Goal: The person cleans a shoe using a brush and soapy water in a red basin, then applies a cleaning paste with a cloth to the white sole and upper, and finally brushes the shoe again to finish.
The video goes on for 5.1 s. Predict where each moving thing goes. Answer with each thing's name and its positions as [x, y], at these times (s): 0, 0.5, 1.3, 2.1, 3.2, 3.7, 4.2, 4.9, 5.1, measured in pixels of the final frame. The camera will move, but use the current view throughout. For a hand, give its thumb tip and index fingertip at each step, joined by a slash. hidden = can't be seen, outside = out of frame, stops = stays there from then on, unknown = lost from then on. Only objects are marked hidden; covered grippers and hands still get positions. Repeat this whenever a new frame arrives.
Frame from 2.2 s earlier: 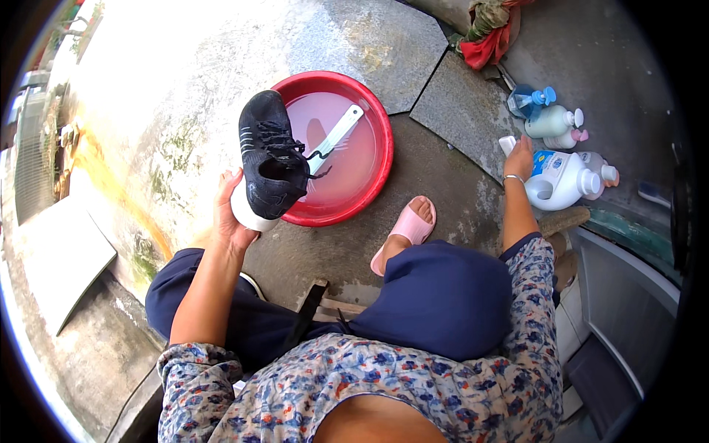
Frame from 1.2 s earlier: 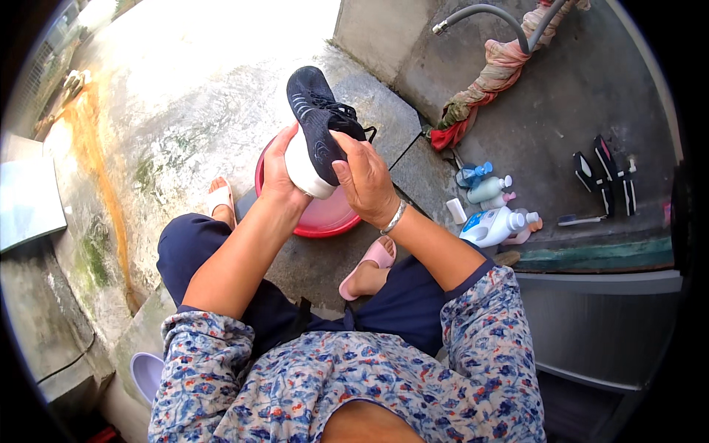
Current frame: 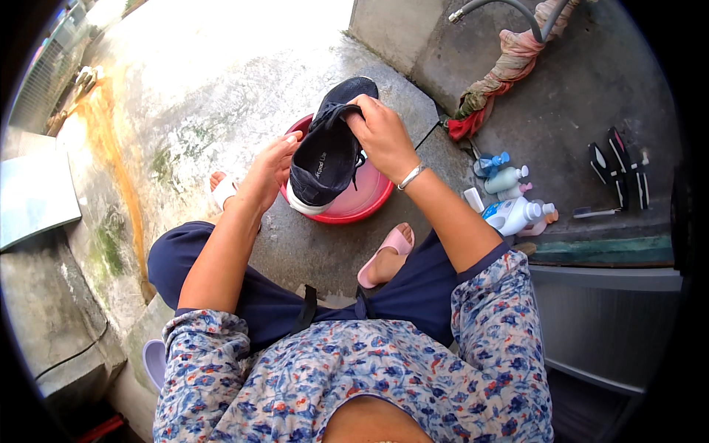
black sneaker with white sole: [330, 146] [337, 98] [313, 105] [267, 145] [310, 136] [314, 155] [329, 161] stops
light blue scrub brush: [370, 152] [370, 152] [370, 152] [344, 178] [360, 100] [333, 159] [364, 124] [357, 131] [358, 139]
left hand: [285, 132]/[303, 130] [301, 113]/[331, 116] [280, 115]/[304, 98] [248, 143]/[263, 127] [293, 125]/[311, 113] [302, 133]/[325, 124] [313, 144]/[334, 134] [308, 144]/[330, 131] [306, 142]/[328, 131]
right hand: [350, 111]/[352, 108] [325, 124]/[329, 113] [327, 174]/[338, 152] [347, 170]/[336, 158] [339, 101]/[344, 73] [328, 167]/[323, 136] [356, 127]/[358, 103] [350, 137]/[348, 108] [354, 147]/[345, 119]

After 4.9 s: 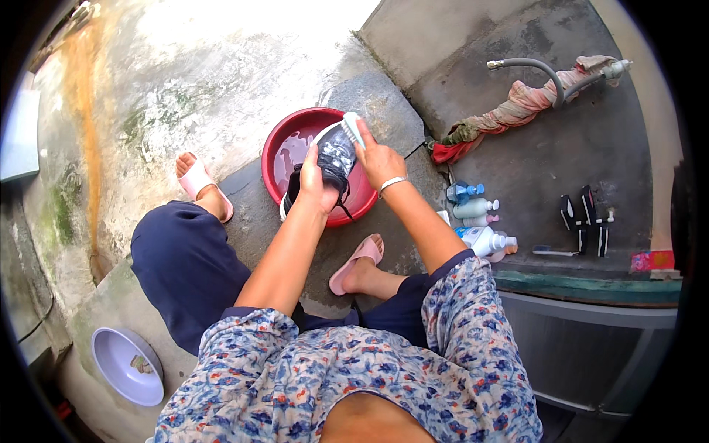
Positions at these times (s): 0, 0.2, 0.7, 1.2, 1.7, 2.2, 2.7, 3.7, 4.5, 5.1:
black sneaker with white sole: [328, 162] [327, 161] [310, 162] [306, 163] [317, 164] [327, 145] [339, 149] [320, 159] [321, 160] [349, 147]
light blue scrub brush: [358, 137] [357, 146] [341, 153] [351, 145] [362, 139] [345, 162] [369, 124] [384, 122] [353, 175] [421, 119]
left hand: [313, 140]/[337, 132] [310, 138]/[335, 132] [311, 133]/[342, 131] [335, 140]/[324, 134] [319, 127]/[349, 134] [285, 137]/[326, 124] [305, 135]/[337, 127] [343, 170]/[347, 150] [360, 155]/[349, 136] [356, 135]/[362, 133]
right hand: [357, 144]/[361, 114] [358, 154]/[356, 125] [341, 163]/[337, 130] [352, 153]/[351, 122] [361, 148]/[364, 115] [344, 173]/[346, 138] [365, 133]/[375, 102] [382, 128]/[385, 97] [349, 178]/[336, 139] [416, 127]/[428, 98]

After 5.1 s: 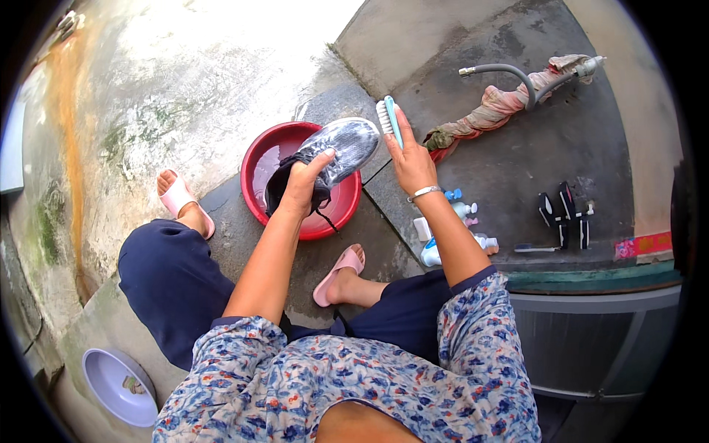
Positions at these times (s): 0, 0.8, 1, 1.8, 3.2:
black sneaker with white sole: [323, 161] [306, 172] [319, 190] [301, 159] [286, 179]
light blue scrub brush: [393, 128] [341, 184] [331, 131] [362, 149] [350, 137]
left hand: [330, 148]/[336, 146] [297, 134]/[307, 135] [313, 143]/[323, 145] [330, 141]/[326, 134] [319, 154]/[320, 154]
right hand: [388, 136]/[399, 107] [331, 185]/[321, 154] [322, 139]/[316, 103] [357, 158]/[366, 121] [344, 142]/[344, 109]

